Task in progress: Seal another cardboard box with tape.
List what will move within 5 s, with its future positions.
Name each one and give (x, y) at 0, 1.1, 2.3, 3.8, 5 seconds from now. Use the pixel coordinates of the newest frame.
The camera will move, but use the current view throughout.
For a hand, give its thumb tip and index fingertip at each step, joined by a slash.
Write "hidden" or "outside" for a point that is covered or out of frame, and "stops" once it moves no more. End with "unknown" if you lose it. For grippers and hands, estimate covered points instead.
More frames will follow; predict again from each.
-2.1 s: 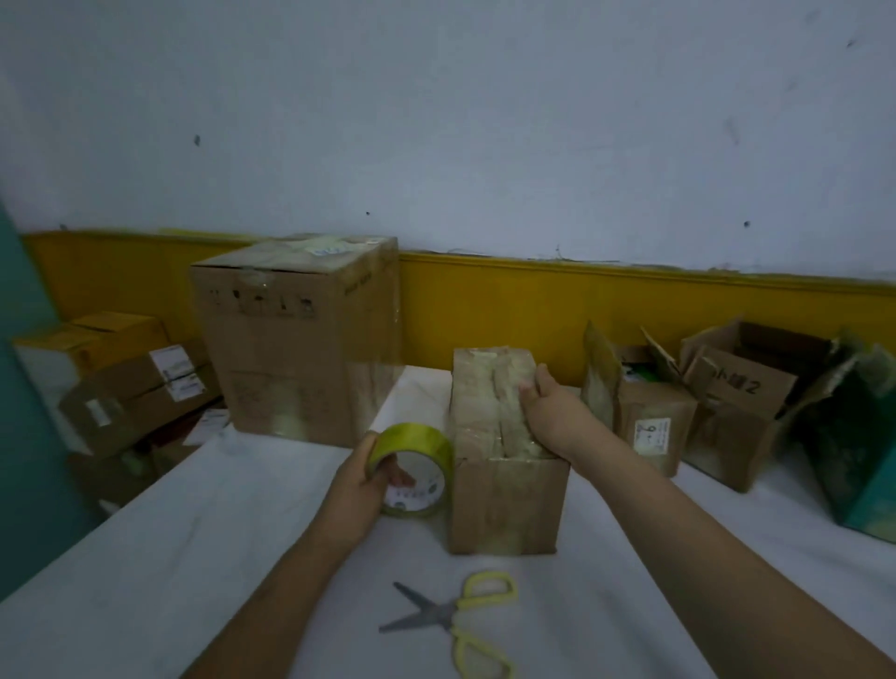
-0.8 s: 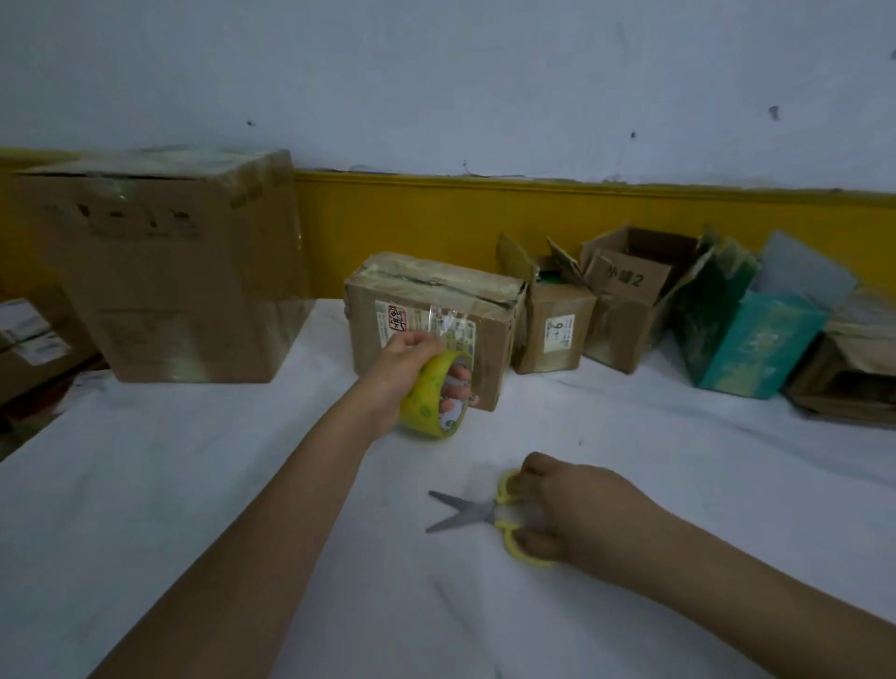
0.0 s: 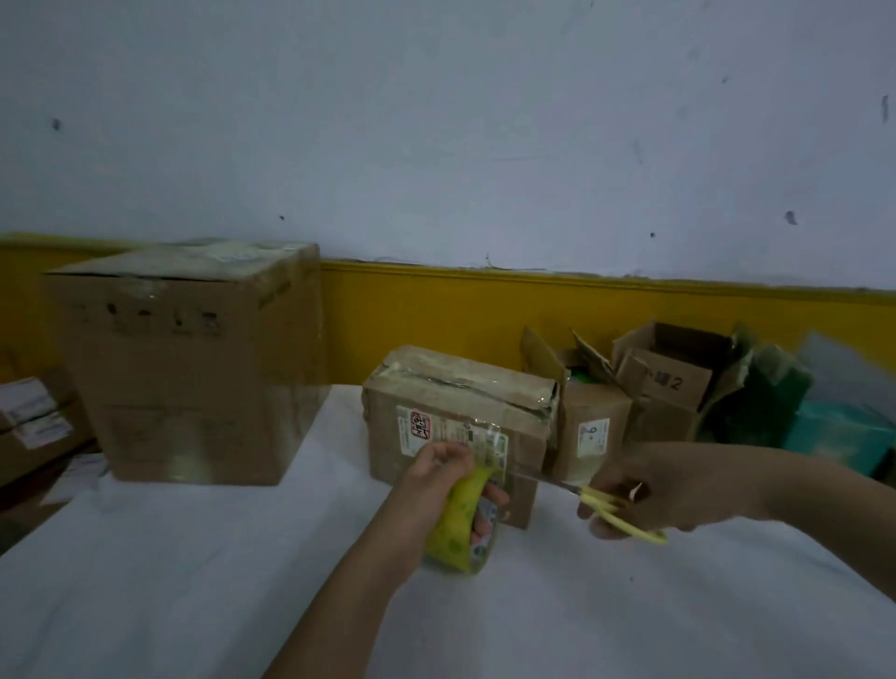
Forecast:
yellow tape roll: (463, 521) (422, 514) (416, 492) outside outside
yellow-handled scissors: (578, 491) (547, 479) (537, 574) stops
closed cardboard box with shipping label: (459, 434) (459, 434) (455, 432) (435, 483) (435, 483)
left hand: (472, 457)/(471, 457) (435, 450)/(440, 459) (410, 439)/(423, 443) outside/(244, 650) (380, 476)/(321, 426)
right hand: (586, 517)/(580, 521) (536, 510)/(551, 510) (455, 403)/(468, 393) (250, 619)/(293, 644) (438, 461)/(480, 389)

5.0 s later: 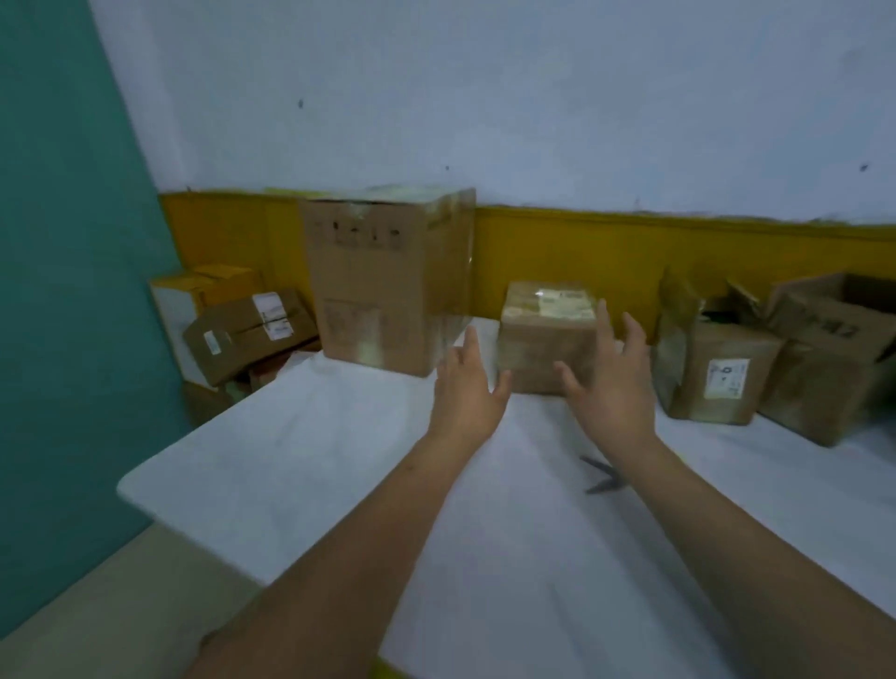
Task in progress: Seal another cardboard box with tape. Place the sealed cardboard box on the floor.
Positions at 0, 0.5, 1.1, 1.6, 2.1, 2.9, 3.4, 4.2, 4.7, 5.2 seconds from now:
yellow tape roll: (385, 672) (385, 672) (385, 672) (385, 672) (385, 672) outside outside (457, 515) (483, 475) (494, 482)
closed cardboard box with shipping label: (547, 337) (504, 300) (500, 294) stops
small open cardboard box with green packet: (713, 358) (713, 358) (700, 349) (565, 358) (485, 408) (495, 415) stops
left hand: (509, 365)/(467, 321) (476, 324)/(453, 292) (661, 302)/(671, 326) (513, 278)/(520, 284) (395, 337)/(373, 322) (392, 639)/(404, 649) (383, 621)/(370, 661) (463, 432)/(481, 455) (396, 397)/(395, 371) (453, 415)/(480, 396)
right hand: (559, 362)/(608, 305) (520, 344)/(525, 311) (768, 306)/(785, 277) (580, 361)/(555, 277) (467, 432)/(493, 355) (394, 617)/(352, 577) (378, 612)/(370, 611) (450, 407)/(418, 352) (466, 374)/(463, 377) (483, 391)/(479, 393)

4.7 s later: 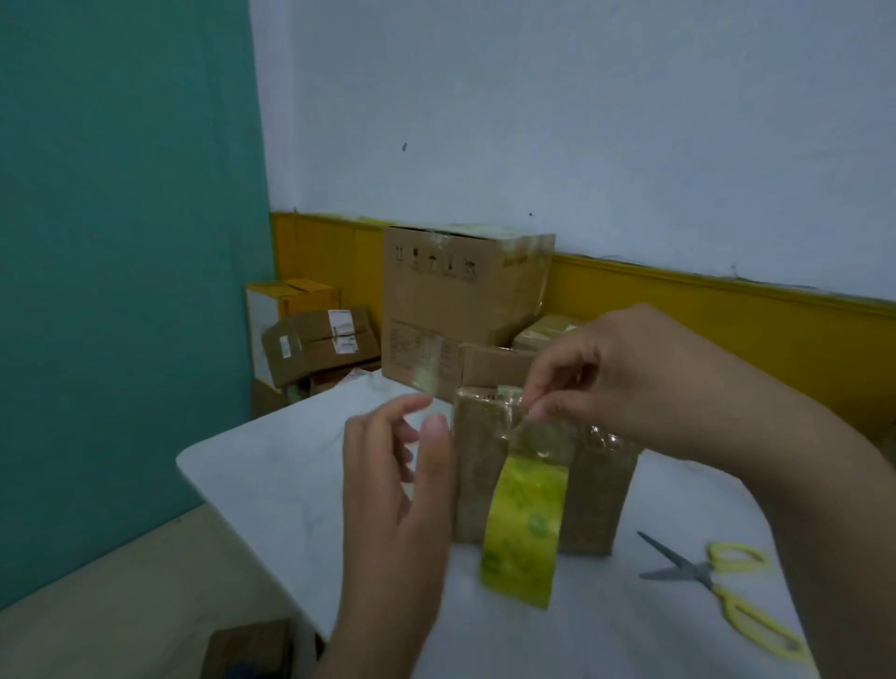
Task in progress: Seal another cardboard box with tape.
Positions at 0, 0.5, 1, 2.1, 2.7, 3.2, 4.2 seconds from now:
yellow tape roll: (525, 529) (538, 538) (549, 573) (518, 549) (514, 532) (525, 539) (520, 547)
small open cardboard box with green packet: (543, 462) (549, 464) (538, 449) (535, 449) (509, 428) (513, 435) (521, 438)
left hand: (444, 420)/(447, 395) (499, 457)/(533, 442) (508, 470)/(509, 441) (503, 378)/(507, 429) (459, 394)/(413, 394) (518, 447)/(482, 431) (524, 450)/(499, 438)
right hand: (522, 413)/(518, 414) (538, 433)/(534, 435) (575, 472)/(551, 457) (503, 438)/(499, 441) (501, 432)/(496, 437) (517, 462)/(510, 466) (563, 498)/(534, 492)

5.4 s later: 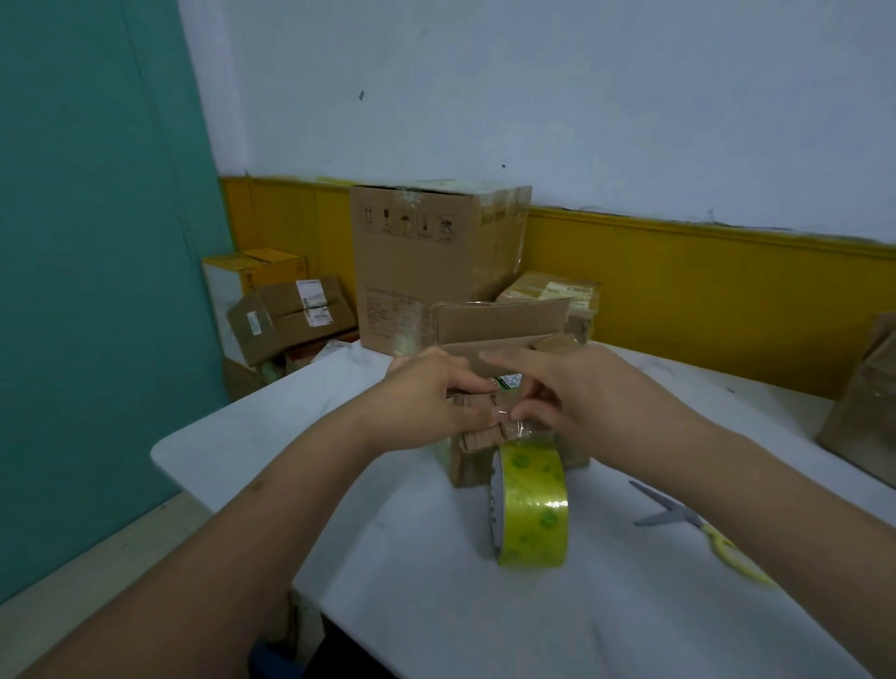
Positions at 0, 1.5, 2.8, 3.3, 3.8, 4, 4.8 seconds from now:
yellow tape roll: (529, 504) (576, 493) (546, 456) (492, 430) (505, 430) (501, 425) (489, 432)
yellow-handled scissors: (696, 518) (696, 518) (696, 518) (705, 518) (760, 552) (695, 349) (509, 285)
small open cardboard box with green packet: (515, 402) (547, 397) (551, 390) (537, 377) (528, 355) stops
left hand: (502, 407)/(506, 396) (516, 425)/(559, 396) (551, 369)/(522, 382) (513, 356)/(467, 299) (518, 360)/(492, 388) (509, 374)/(511, 392) (508, 371)/(510, 381)
right hand: (506, 406)/(475, 354) (570, 435)/(539, 466) (514, 395)/(504, 434) (710, 530)/(700, 495) (765, 587)/(816, 580) (666, 408)/(693, 380) (497, 318)/(518, 302)

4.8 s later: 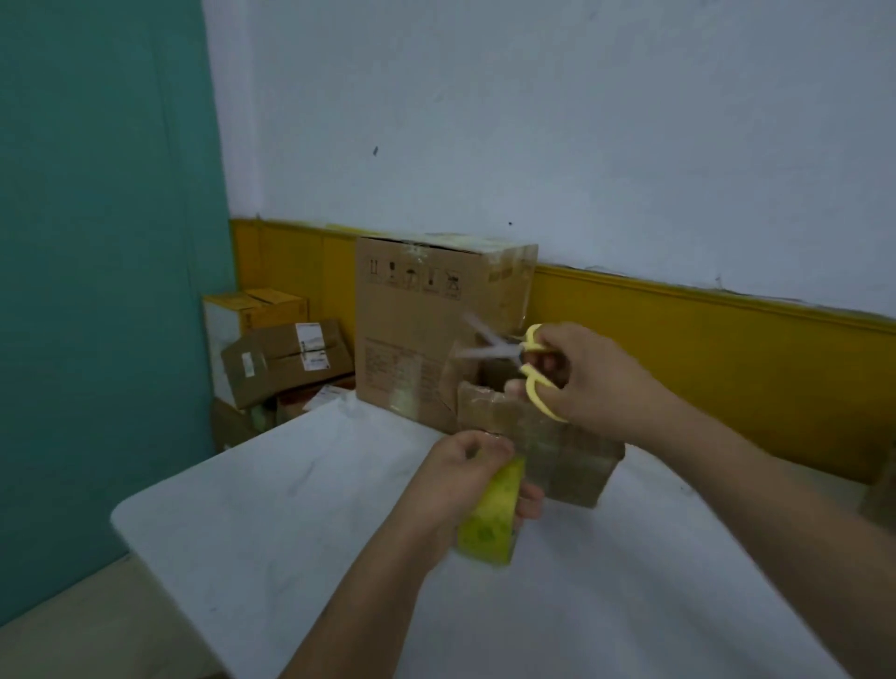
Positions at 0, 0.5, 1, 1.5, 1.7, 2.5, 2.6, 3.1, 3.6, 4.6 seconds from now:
yellow tape roll: (491, 511) (495, 503) (489, 504) (485, 511) (485, 510) (488, 499) (486, 501) (461, 493) (425, 567) (500, 578)
yellow-handled scissors: (519, 353) (578, 461) (543, 453) (542, 454) (541, 451) (633, 541) (617, 557) (626, 563) stops
small open cardboard box with green packet: (539, 438) (539, 438) (539, 438) (539, 438) (539, 438) (539, 438) (539, 438) (535, 417) (550, 455) (549, 454)
left hand: (513, 442)/(515, 452) (519, 447)/(519, 438) (510, 446)/(512, 442) (507, 447)/(507, 447) (507, 447)/(507, 446) (506, 453)/(504, 439) (505, 455)/(502, 439) (473, 442)/(472, 432) (443, 470)/(453, 465) (518, 531)/(525, 493)
right hand: (504, 385)/(527, 368) (549, 466)/(631, 528) (517, 462)/(588, 503) (524, 472)/(563, 493) (527, 473)/(589, 493) (685, 585)/(689, 572) (693, 595)/(687, 576) (489, 425)/(499, 381) (502, 479)/(475, 400) (490, 488)/(511, 478)

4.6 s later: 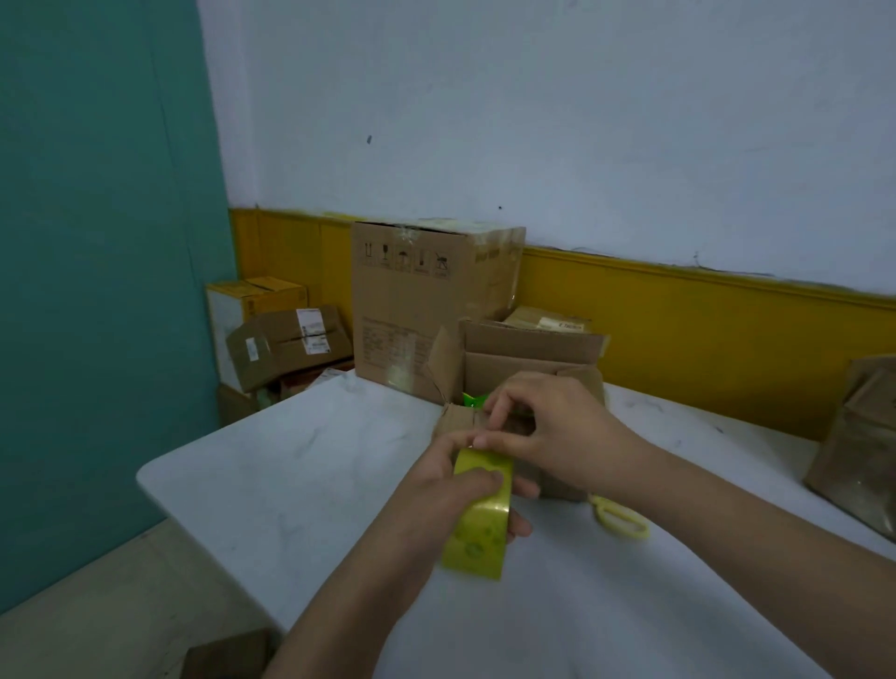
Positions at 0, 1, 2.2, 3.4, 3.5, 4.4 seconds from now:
yellow tape roll: (479, 514) (460, 471) (401, 480) (523, 470) (537, 477) (583, 499)
small open cardboard box with green packet: (528, 413) (528, 413) (515, 431) (564, 388) (563, 388) (599, 402)
left hand: (494, 474)/(501, 443) (492, 400)/(503, 410) (436, 423)/(435, 445) (535, 420)/(546, 419) (541, 419)/(551, 416) (555, 438)/(570, 435)
right hand: (470, 440)/(490, 432) (481, 363)/(485, 374) (459, 398)/(471, 425) (524, 399)/(523, 416) (541, 399)/(533, 412) (553, 403)/(571, 411)

